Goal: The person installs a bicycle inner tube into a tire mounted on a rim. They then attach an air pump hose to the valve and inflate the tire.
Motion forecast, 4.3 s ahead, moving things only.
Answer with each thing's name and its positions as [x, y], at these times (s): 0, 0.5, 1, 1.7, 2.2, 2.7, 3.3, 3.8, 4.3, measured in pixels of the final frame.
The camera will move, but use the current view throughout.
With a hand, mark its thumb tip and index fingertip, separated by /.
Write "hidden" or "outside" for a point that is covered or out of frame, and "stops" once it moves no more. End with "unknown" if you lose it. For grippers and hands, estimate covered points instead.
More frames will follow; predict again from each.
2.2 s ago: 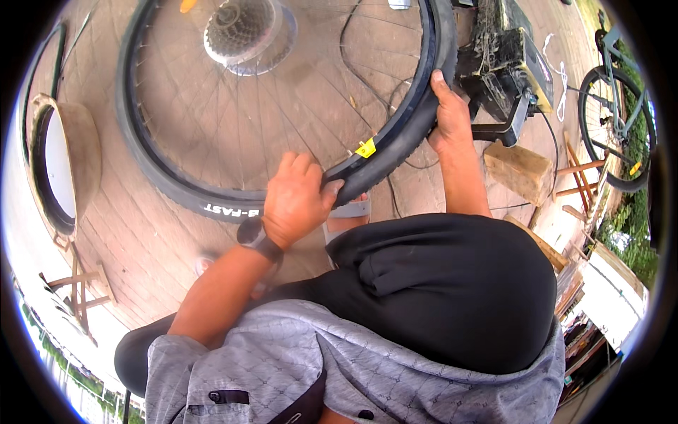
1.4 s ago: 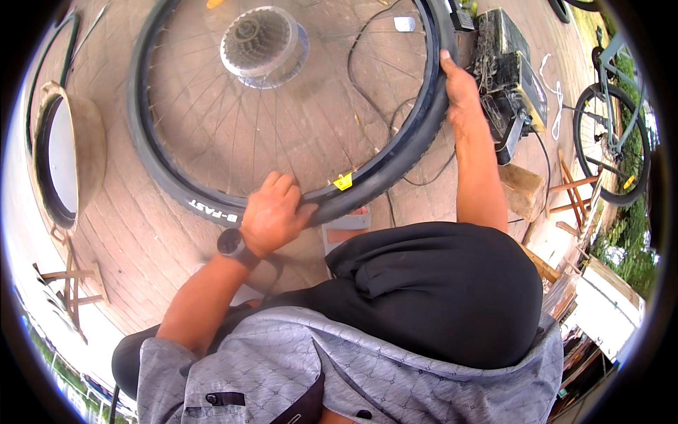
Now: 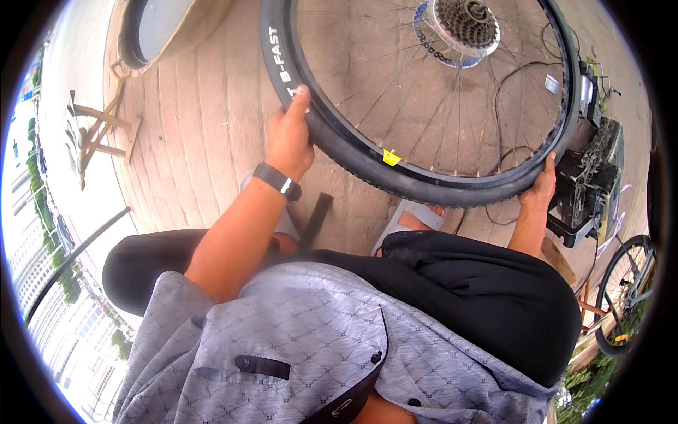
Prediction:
bicycle wheel with black tire: [432, 48] [430, 46] [431, 46] [437, 49] [437, 41] [436, 36] outside hidden hidden
left hand: [298, 86]/[312, 95] [294, 68]/[305, 73] [278, 8]/[287, 22] outside outside outside unknown
right hand: [552, 151]/[538, 150] [550, 155]/[537, 153] [561, 143]/[546, 145] [572, 107]/[559, 117] [575, 85]/[562, 95] [573, 90]/[562, 96] unknown

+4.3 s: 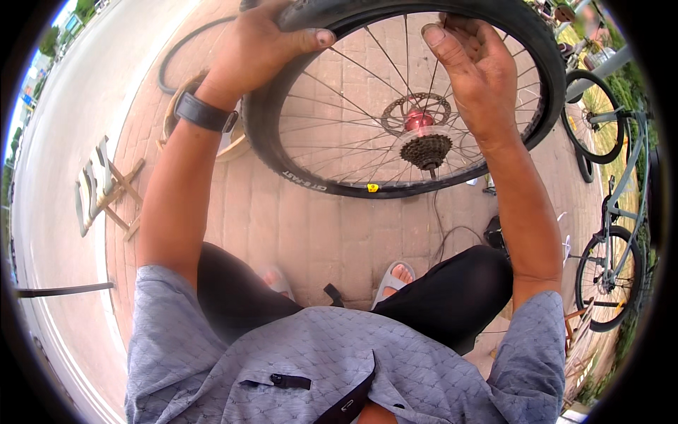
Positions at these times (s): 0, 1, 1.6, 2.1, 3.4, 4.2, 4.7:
bicycle wheel with black tire: [411, 101] [406, 97] [401, 101] [407, 95] [427, 94] stops
left hand: [331, 44]/[303, 12] [328, 34]/[303, 30] [315, 39]/[306, 26] [392, 2]/outside [368, 3]/outside outside outside
right hand: [429, 36]/[444, 19] outside/[404, 12] [429, 3]/[408, 15] [392, 1]/[378, 16] [467, 6]/[466, 34] [463, 4]/[439, 20] [504, 37]/[495, 43]

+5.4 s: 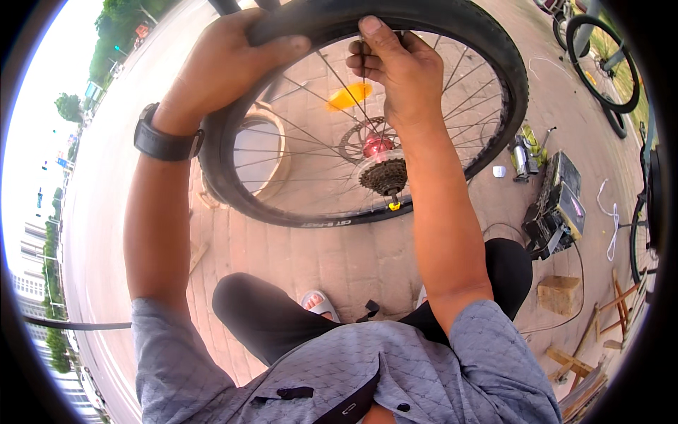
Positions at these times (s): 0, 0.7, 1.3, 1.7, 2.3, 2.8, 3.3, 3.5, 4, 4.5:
bicycle wheel with black tire: [369, 119] [365, 114] [365, 113] [360, 116] [364, 118] [360, 121] [359, 123] [359, 125] [360, 127] [338, 130]
left hand: [299, 46]/[276, 36] [344, 31]/[324, 8] [321, 31]/[290, 13] [315, 36]/[288, 27] [353, 29]/[320, 2] [335, 35]/[292, 11] [337, 34]/[298, 33] [337, 39]/[299, 35] [375, 33]/[316, 18] [315, 38]/[273, 20]
right hand: [363, 22]/[364, 34] [358, 24]/[347, 37] [384, 24]/[381, 27] [375, 20]/[370, 24] [365, 41]/[369, 40] [398, 40]/[393, 42] [395, 34]/[391, 49] [397, 27]/[387, 42] [421, 36]/[380, 50] [401, 55]/[419, 70]

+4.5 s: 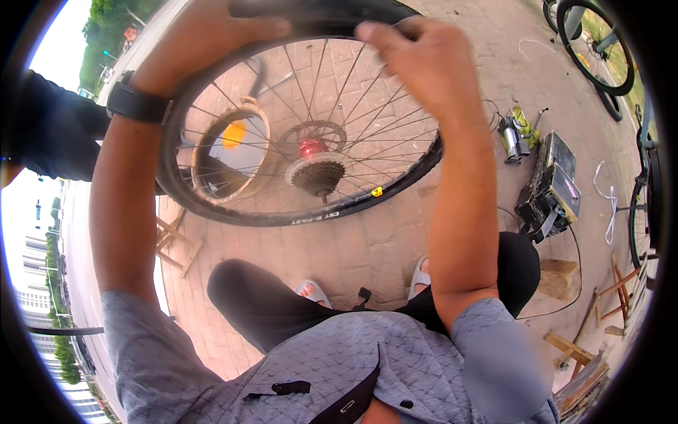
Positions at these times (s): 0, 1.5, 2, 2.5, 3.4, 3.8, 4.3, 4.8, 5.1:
bicycle wheel with black tire: [307, 119] [307, 131] [309, 134] [320, 152] [334, 119] [360, 134] [392, 167] [387, 162] [391, 168]
left hand: [276, 31]/[241, 17] [230, 59]/[213, 25] unknown
right hand: [365, 39]/[390, 53] [413, 85]/[431, 49] [429, 117]/[442, 102] [443, 117]/[449, 106] [452, 107]/[456, 107] [469, 111]/[474, 115] [485, 147]/[492, 150] [469, 158]/[474, 142] [445, 193]/[452, 194]

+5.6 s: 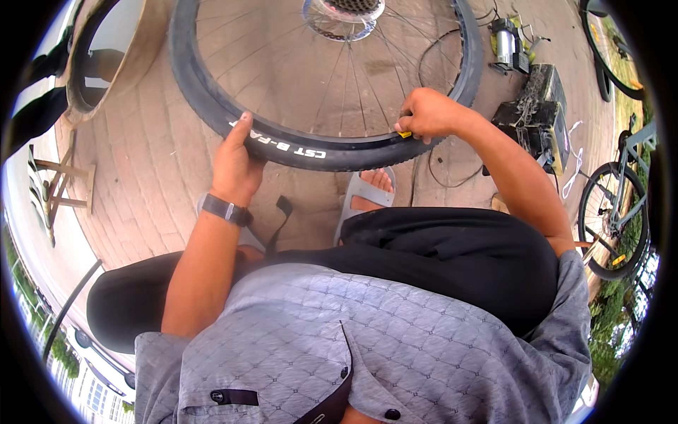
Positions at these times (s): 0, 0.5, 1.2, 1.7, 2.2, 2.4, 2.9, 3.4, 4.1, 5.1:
bicycle wheel with black tire: [334, 26] [328, 30] [319, 34] [316, 37] [309, 40] [312, 40] [311, 43] [311, 43] [307, 44] [304, 43]
left hand: [244, 113]/[251, 114] [216, 85]/[223, 90] [218, 97]/[231, 98] [264, 127]/[260, 124] [261, 129]/[263, 124] [259, 129]/[262, 125] [255, 128]/[260, 126] [251, 115]/[254, 118] [245, 112]/[250, 114] [238, 107]/[241, 109]
right hand: [399, 124]/[411, 129] [378, 127]/[382, 124] [346, 137]/[344, 133] [312, 122]/[309, 120] [291, 108]/[285, 107] [289, 109]/[282, 108] [288, 106]/[281, 107] [288, 108]/[282, 107] [282, 100]/[279, 98] [279, 95]/[277, 95]

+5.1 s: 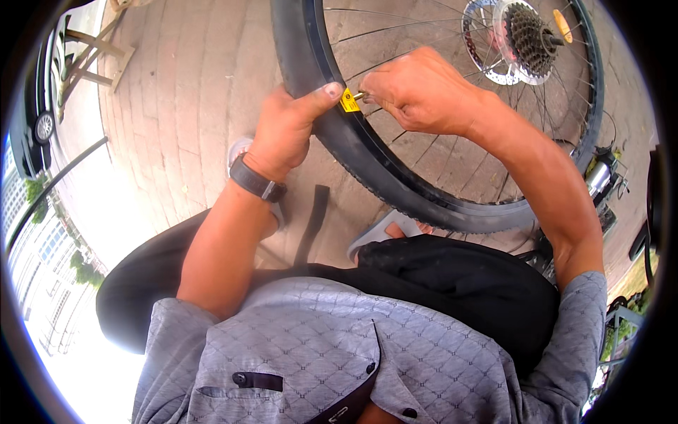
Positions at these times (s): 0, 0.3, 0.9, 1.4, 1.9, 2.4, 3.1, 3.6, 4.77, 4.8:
bicycle wheel with black tire: [456, 64] [459, 61] [458, 69] [455, 69] [454, 68] [453, 70] [454, 69] [469, 63] [481, 54] [485, 54]
left hand: [338, 89]/[337, 85] [335, 87]/[332, 82] [340, 97]/[342, 92] [341, 101]/[341, 95] [338, 97]/[339, 88] [337, 118]/[342, 108] [337, 115]/[339, 105] [338, 96]/[341, 88] [290, 13]/[308, 24] [292, 11]/[309, 23]
right hand: [391, 99]/[389, 96] [430, 60]/[429, 58] [387, 103]/[384, 99] [390, 106]/[389, 102] [392, 100]/[391, 97] [388, 104]/[391, 102] [389, 101]/[392, 98] [382, 105]/[378, 102] [528, 130]/[547, 112] [536, 140]/[559, 127]

